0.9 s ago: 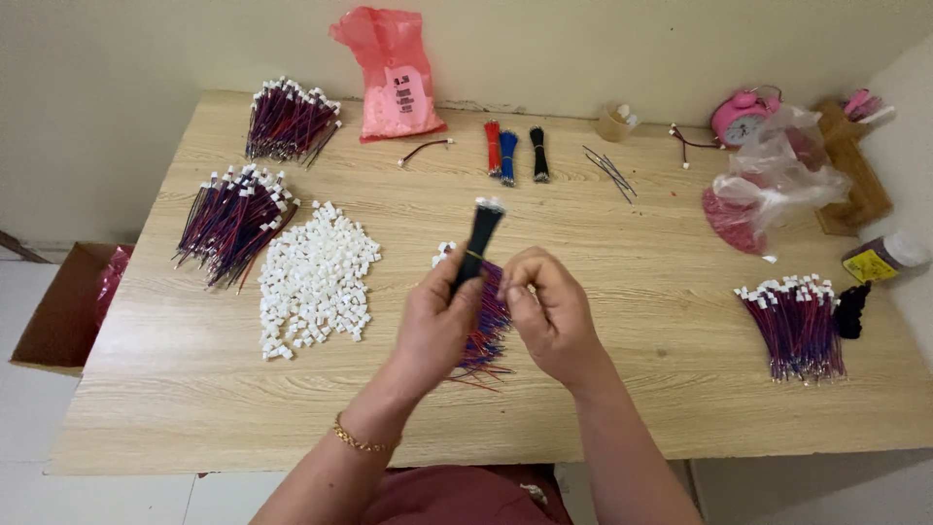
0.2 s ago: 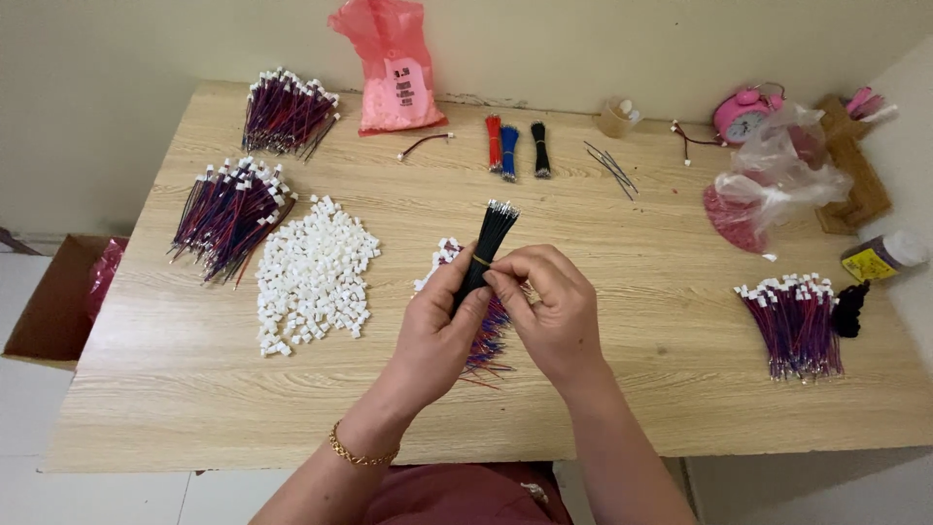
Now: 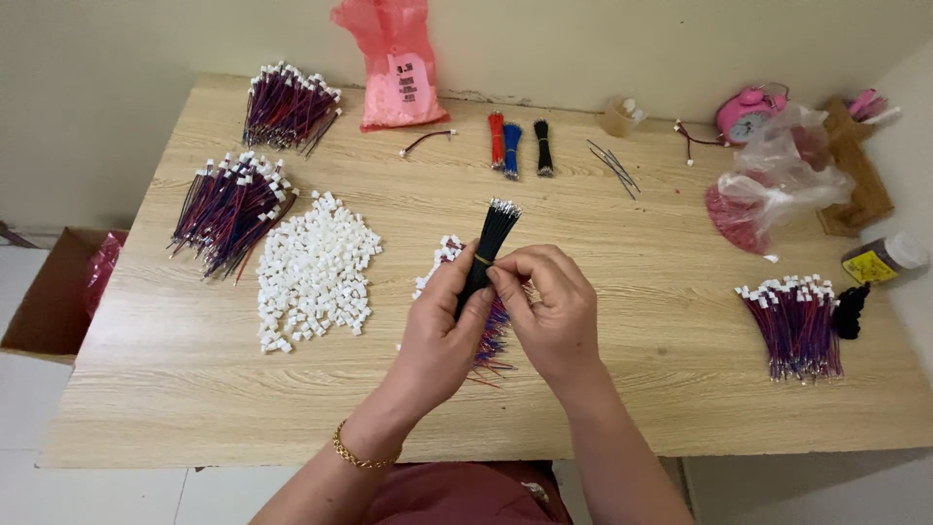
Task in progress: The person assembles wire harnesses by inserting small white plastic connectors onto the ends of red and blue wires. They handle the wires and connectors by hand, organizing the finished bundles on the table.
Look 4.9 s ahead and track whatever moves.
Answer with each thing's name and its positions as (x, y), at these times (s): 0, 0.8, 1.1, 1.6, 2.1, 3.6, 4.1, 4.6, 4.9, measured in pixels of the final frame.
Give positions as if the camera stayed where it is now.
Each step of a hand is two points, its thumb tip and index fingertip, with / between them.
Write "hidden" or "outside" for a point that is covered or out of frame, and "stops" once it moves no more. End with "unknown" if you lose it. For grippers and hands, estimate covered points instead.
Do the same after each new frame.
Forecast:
large bundle of black wires: (483, 257) (492, 256) (492, 260) (480, 270) (476, 273) (427, 273) (440, 248) (452, 225) (511, 214)
yellow rubber band: (483, 260) (491, 259) (489, 270) (475, 279) (497, 267) hidden hidden hidden hidden
left hand: (488, 291)/(478, 240) (491, 295)/(484, 240) (484, 297)/(483, 247) (478, 290)/(483, 257) (468, 288)/(474, 261) (428, 287)/(438, 296) unknown
right hand: (496, 264)/(498, 268) (503, 261)/(506, 270) (494, 284)/(502, 288) (490, 297)/(492, 290) (529, 270)/(520, 268) (611, 187)/(612, 190) (648, 84)/(654, 80) (627, 93)/(617, 96) (505, 218)/(495, 202)

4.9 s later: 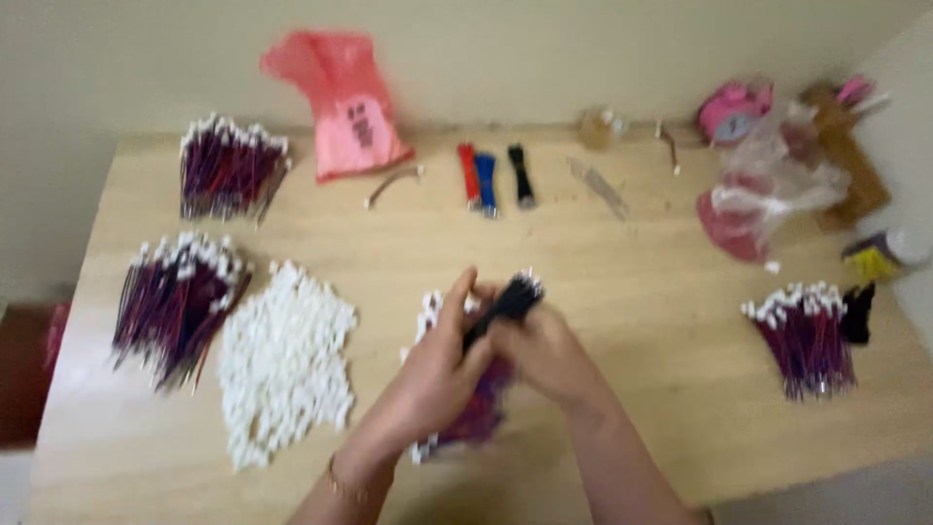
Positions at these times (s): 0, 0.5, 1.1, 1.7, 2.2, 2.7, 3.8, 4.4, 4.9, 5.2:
large bundle of black wires: (496, 314) (498, 409) (486, 435) (487, 453) (498, 462) (503, 466) (611, 349) (602, 301) (602, 310) (607, 322)
pile of red and blue wires with white connectors: (469, 379) (469, 379) (469, 379) (469, 379) (469, 379) (469, 379) (472, 367) (452, 272) (446, 296) (446, 296)
left hand: (488, 340)/(471, 270) (500, 427)/(499, 352) (483, 441)/(508, 392) (481, 442)/(517, 421) (488, 444)/(521, 422) (491, 449)/(525, 427) (483, 479)/(506, 417) (467, 336)/(466, 289) (451, 428)/(451, 389) (465, 447)/(468, 406)
right hand: (489, 322)/(475, 293) (497, 358)/(485, 365) (529, 382)/(526, 328) (516, 403)/(509, 353) (517, 403)/(517, 365) (507, 403)/(521, 367) (603, 360)/(622, 355) (601, 312)/(614, 293) (602, 299)/(612, 294) (635, 291)/(643, 296)

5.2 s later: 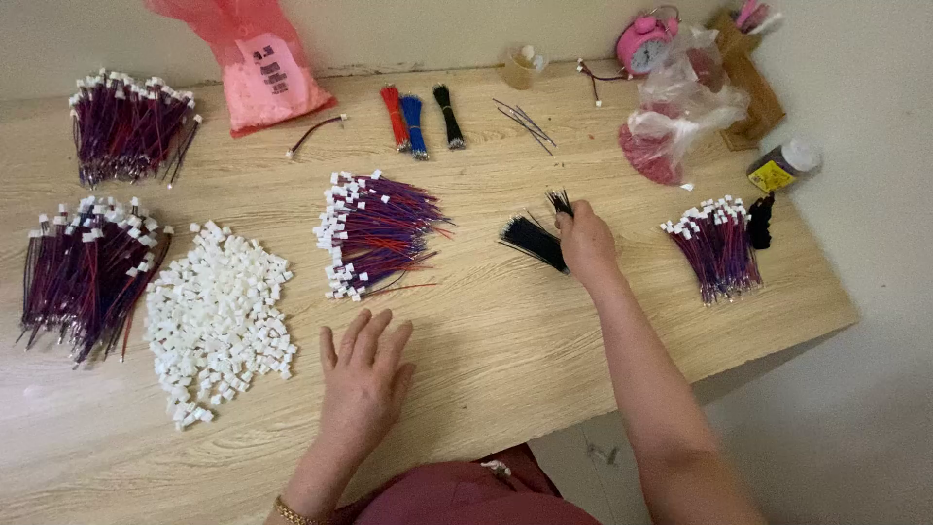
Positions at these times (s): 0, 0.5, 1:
small bunch of black wires: (564, 211) (584, 207) (555, 216)
left hand: (409, 367)/(406, 328) (434, 370)/(443, 340) (435, 355)/(422, 307)
right hand: (561, 215)/(571, 219) (577, 206)/(578, 212) (556, 226)/(550, 222)

